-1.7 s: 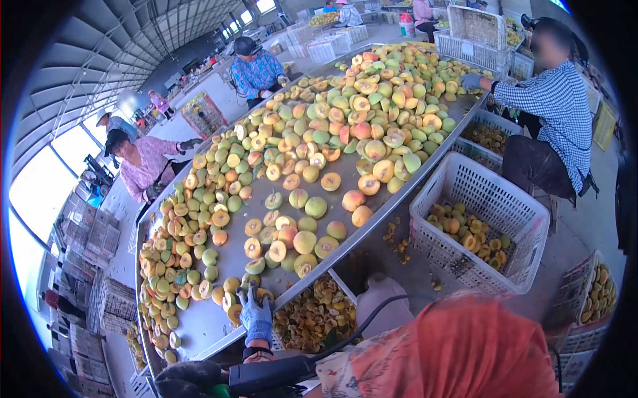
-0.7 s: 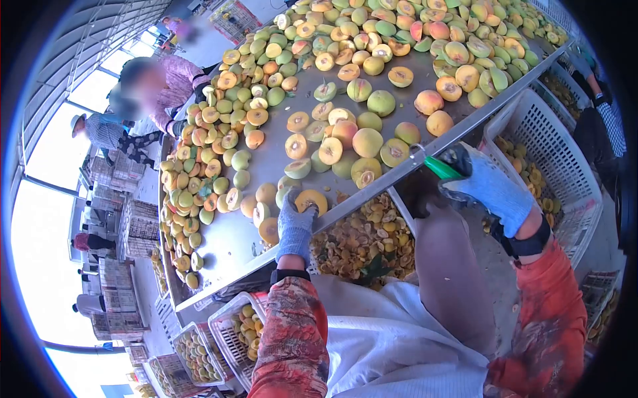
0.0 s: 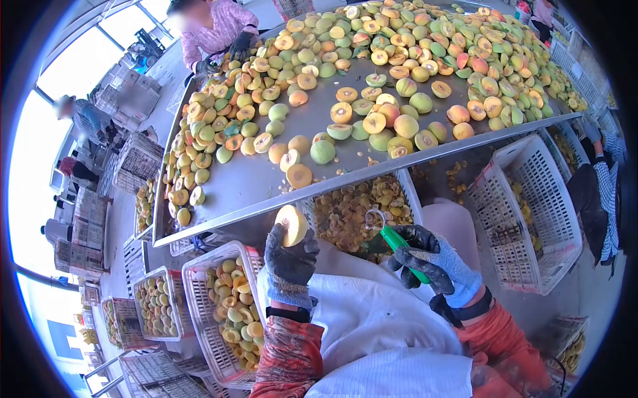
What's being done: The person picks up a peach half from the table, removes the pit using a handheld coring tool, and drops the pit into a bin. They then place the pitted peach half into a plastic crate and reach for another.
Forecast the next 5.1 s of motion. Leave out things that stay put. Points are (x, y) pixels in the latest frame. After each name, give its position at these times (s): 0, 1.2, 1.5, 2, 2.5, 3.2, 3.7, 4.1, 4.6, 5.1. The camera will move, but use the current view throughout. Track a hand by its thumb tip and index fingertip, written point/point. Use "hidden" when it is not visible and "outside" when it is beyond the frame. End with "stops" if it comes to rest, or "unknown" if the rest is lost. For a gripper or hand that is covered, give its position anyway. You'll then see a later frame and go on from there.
green-handled coring tool: (393, 239) (352, 274) (353, 282) (341, 291) (330, 289) (336, 282) (361, 259) (373, 236) (395, 232) (327, 239)
yellow peach half: (290, 225) (329, 280) (332, 282) (310, 279) (314, 266) (330, 249) (300, 244) (215, 289) hidden hidden
orange-yellow peach half: (299, 176) (299, 176) (299, 176) (299, 176) (299, 176) (299, 176) (299, 176) (299, 176) (299, 165) (286, 228)
left hand: (282, 225)/(298, 212) (312, 258)/(334, 257) (323, 264)/(335, 261) (306, 272)/(302, 255) (304, 263)/(301, 247) (323, 239)/(323, 228) (275, 226)/(303, 218) (222, 286)/(210, 278) (308, 171)/(287, 155) (263, 214)/(286, 204)
right hand: (407, 245)/(395, 234) (376, 277)/(359, 258) (375, 290)/(362, 269) (345, 311)/(344, 285) (331, 314)/(329, 293) (335, 309)/(336, 292) (351, 288)/(348, 270) (373, 250)/(381, 233) (388, 246)/(393, 233) (342, 254)/(341, 228)

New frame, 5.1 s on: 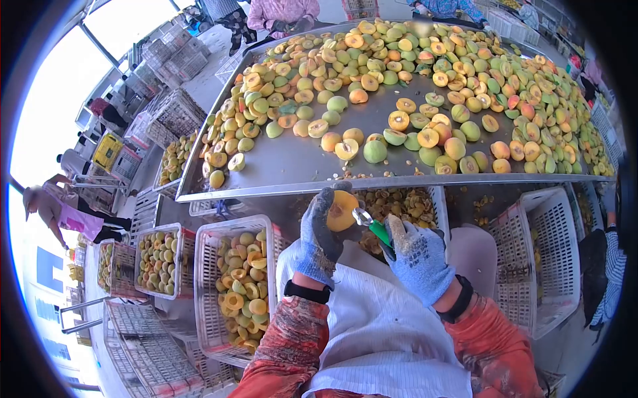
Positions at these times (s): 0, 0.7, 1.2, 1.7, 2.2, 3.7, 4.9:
green-handled coring tool: (377, 229) (374, 261) (381, 273) (397, 262) (405, 241) (379, 229) (374, 269)
orange-yellow peach half: (340, 210) (364, 238) (376, 247) (385, 235) (397, 215) hidden hidden
pale yellow peach half: (346, 149) (346, 149) (346, 149) (346, 149) (346, 149) (357, 216) (364, 250)
left hand: (324, 190)/(343, 187) (345, 220)/(358, 221) (371, 221)/(379, 220) (383, 206)/(391, 210) (391, 192)/(395, 196) (347, 199)/(358, 196) (351, 231)/(359, 224)
right hand: (387, 246)/(393, 221) (377, 281)/(384, 254) (372, 295)/(370, 278) (393, 282)/(379, 275) (408, 257)/(392, 252) (393, 243)/(396, 218) (381, 287)/(386, 260)

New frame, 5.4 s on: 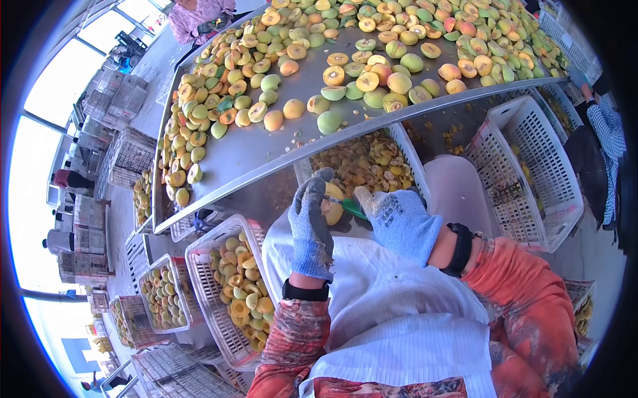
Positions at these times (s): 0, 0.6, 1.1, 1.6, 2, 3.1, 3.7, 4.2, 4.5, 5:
green-handled coring tool: (351, 207) (358, 213) (363, 197) (369, 193) (360, 190) (395, 161) (349, 185) (344, 219) (338, 223) (344, 205)
pale yellow peach half: (331, 203) (340, 203) (353, 176) (363, 169) (354, 166) hidden hidden hidden hidden hidden
green peach half: (329, 122) (329, 122) (329, 122) (329, 122) (329, 122) (329, 112) (325, 181) (321, 207) (316, 212) (328, 205)
left hand: (318, 185)/(326, 177) (331, 177)/(342, 174) (344, 147)/(354, 150) (359, 146)/(362, 148) (345, 143)/(355, 145) (330, 115)/(324, 105) (296, 155)/(324, 152) (301, 190)/(306, 175) (293, 201)/(294, 182) (308, 184)/(315, 173)
right hand: (363, 232)/(361, 204) (360, 235)/(357, 216) (363, 216)/(364, 199) (371, 214)/(371, 204) (365, 204)/(364, 187) (391, 172)/(401, 163) (371, 198)/(362, 166) (361, 237)/(353, 202) (346, 246)/(345, 212) (361, 224)/(357, 195)

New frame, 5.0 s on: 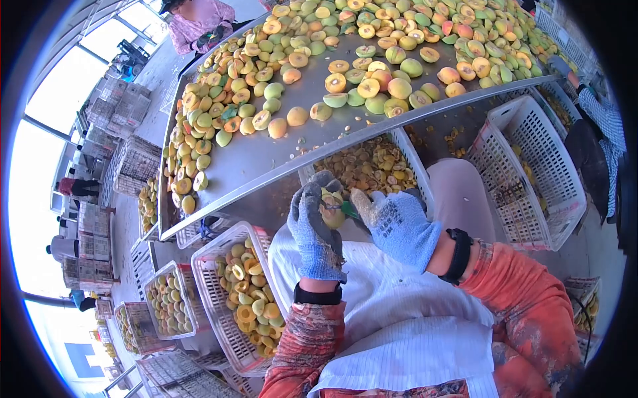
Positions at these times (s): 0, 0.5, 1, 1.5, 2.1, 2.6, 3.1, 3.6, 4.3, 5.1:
green-handled coring tool: (348, 209) (350, 225) (346, 224) (348, 226) (351, 225) (370, 172) (356, 175) (373, 162) (349, 187) (366, 201)
green peach half: (332, 209) (339, 214) (335, 203) (342, 202) (342, 201) (321, 177) (330, 170) (326, 163) (325, 173) (243, 291)
left hand: (312, 189)/(319, 178) (325, 187)/(337, 183) (311, 189)/(324, 179) (320, 182)/(327, 174) (346, 183)/(340, 173) (293, 158)/(320, 152) (310, 155)/(321, 148) (311, 148)/(320, 141) (308, 157)/(319, 148) (249, 280)/(248, 279)
right hand: (364, 227)/(360, 199) (359, 248)/(362, 221) (356, 247)/(355, 224) (358, 250)/(356, 228) (349, 257)/(348, 243) (362, 187)/(363, 185) (370, 186)/(364, 159) (384, 176)/(378, 152) (364, 199)/(358, 175) (361, 221)/(361, 204)

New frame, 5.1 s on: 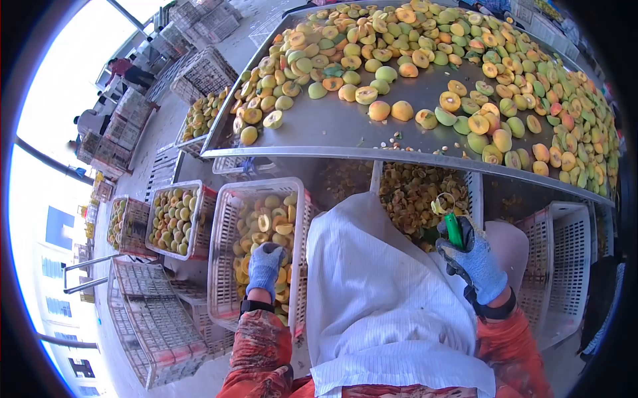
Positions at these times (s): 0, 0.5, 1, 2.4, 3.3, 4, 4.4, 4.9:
green-handled coring tool: (453, 229) (471, 215) (455, 192) (444, 240) (471, 202) (478, 207) (497, 207) (549, 198)
orange peach half: (379, 110) (383, 107) (404, 154) (434, 208) hidden hidden hidden hidden
golden-orange peach half: (402, 110) (402, 110) (402, 110) (402, 110) (402, 110) (411, 128) (430, 165) (447, 207)
left hand: (280, 239)/(279, 238) (387, 112)/(378, 94) (397, 134)/(410, 134) (432, 179)/(436, 180) (311, 154)/(310, 145) (377, 124)/(377, 114) (428, 151)/(427, 134) (460, 249)/(462, 236)
right hand: (441, 245)/(446, 228) (464, 227)/(470, 208) (452, 209)/(463, 187) (435, 266)/(438, 243) (469, 219)/(472, 212) (478, 224)/(474, 209) (494, 220)/(491, 211) (548, 197)/(540, 193)

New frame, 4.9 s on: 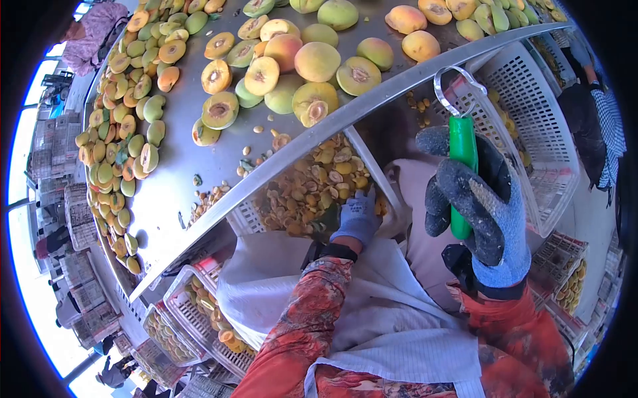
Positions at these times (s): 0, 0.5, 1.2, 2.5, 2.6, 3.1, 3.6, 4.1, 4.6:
green-handled coring tool: (462, 154) (438, 207) (269, 350) (286, 374) (294, 317) (313, 275) (297, 278) (258, 356) (266, 396)
golden-orange peach half: (308, 211) (361, 219) (229, 350) (224, 345) (202, 338) hidden hidden hidden hidden
yellow-green peach half: (205, 132) (205, 132) (205, 132) (205, 132) (205, 132) (205, 132) (166, 231) (222, 355) (245, 350)
left hand: (374, 212)/(369, 191) (353, 223)/(353, 208) (208, 351)/(219, 317) (187, 344)/(207, 307) (178, 338)/(189, 316) (170, 191)/(157, 170) (130, 237)/(153, 196) (192, 359)/(193, 333) (216, 347)/(230, 328)
right hand: (456, 169)/(435, 141) (427, 241)/(414, 185) (285, 358)/(265, 342) (287, 383)/(279, 377) (301, 335)/(302, 316) (314, 300)/(320, 267) (298, 303)/(302, 270) (280, 366)/(260, 351) outside/(274, 397)

